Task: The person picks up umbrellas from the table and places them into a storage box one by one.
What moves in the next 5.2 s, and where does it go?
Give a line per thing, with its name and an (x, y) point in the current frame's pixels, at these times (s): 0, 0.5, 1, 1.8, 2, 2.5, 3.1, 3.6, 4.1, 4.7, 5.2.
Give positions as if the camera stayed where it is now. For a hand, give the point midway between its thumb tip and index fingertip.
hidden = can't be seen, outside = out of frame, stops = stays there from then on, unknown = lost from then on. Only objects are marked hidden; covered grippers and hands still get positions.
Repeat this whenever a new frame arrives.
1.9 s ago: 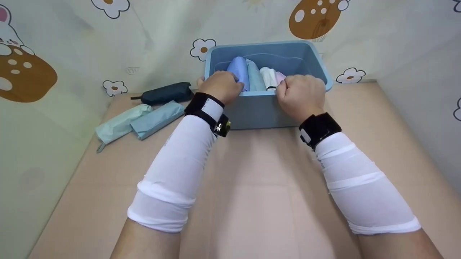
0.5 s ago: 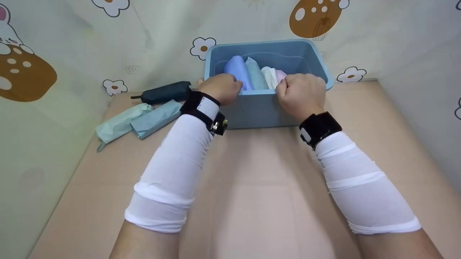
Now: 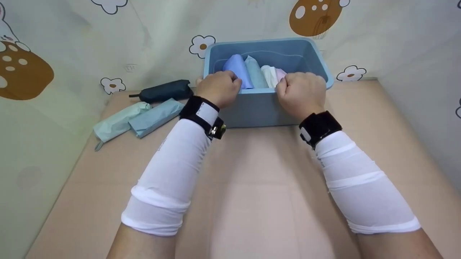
gray-blue folded umbrella: (156, 118) (156, 118) (156, 118) (156, 118) (156, 118) (163, 110) (208, 53) (249, 63) (268, 74) (273, 75) (273, 75)
left hand: (236, 79) (233, 80) (232, 85) (154, 115) (146, 125) (152, 123) (197, 65) (235, 70) (256, 71) (250, 88) (220, 86)

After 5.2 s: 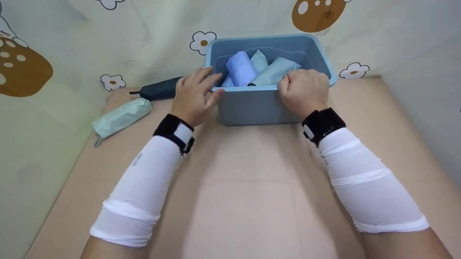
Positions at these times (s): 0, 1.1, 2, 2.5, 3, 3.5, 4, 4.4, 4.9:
mint green folded umbrella: (121, 118) (124, 117) (130, 122) (133, 125) (138, 113) (162, 85) (219, 63) (233, 56) (231, 52)
left hand: (221, 84) (115, 126) unknown

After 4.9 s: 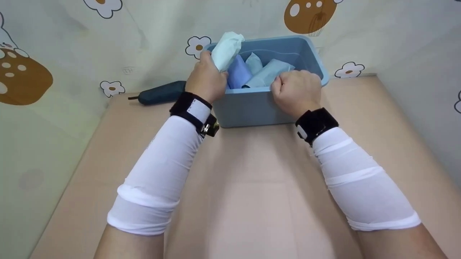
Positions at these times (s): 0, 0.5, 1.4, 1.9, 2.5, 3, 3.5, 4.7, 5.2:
mint green folded umbrella: (223, 55) (233, 63) (238, 67) stops
left hand: (216, 63) (222, 74) (232, 76) (236, 77) (210, 76) (171, 93) (159, 90) (163, 96) (160, 97)

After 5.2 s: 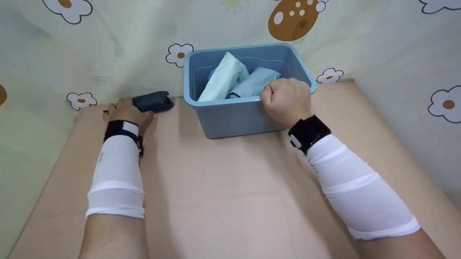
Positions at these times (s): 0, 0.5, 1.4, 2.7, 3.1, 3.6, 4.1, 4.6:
dark navy folded umbrella: (146, 104) (151, 110) (141, 85) (223, 59) (227, 61) (231, 63) (255, 72) (273, 77)
left hand: (139, 109) (139, 120) (131, 100) (204, 70) (209, 72) (214, 73) (236, 74) (254, 81)

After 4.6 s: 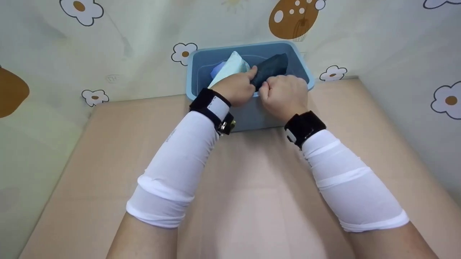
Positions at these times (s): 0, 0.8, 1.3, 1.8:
dark navy folded umbrella: (267, 72) (264, 82) stops
left hand: (253, 78) (250, 76) (222, 101) (205, 101)

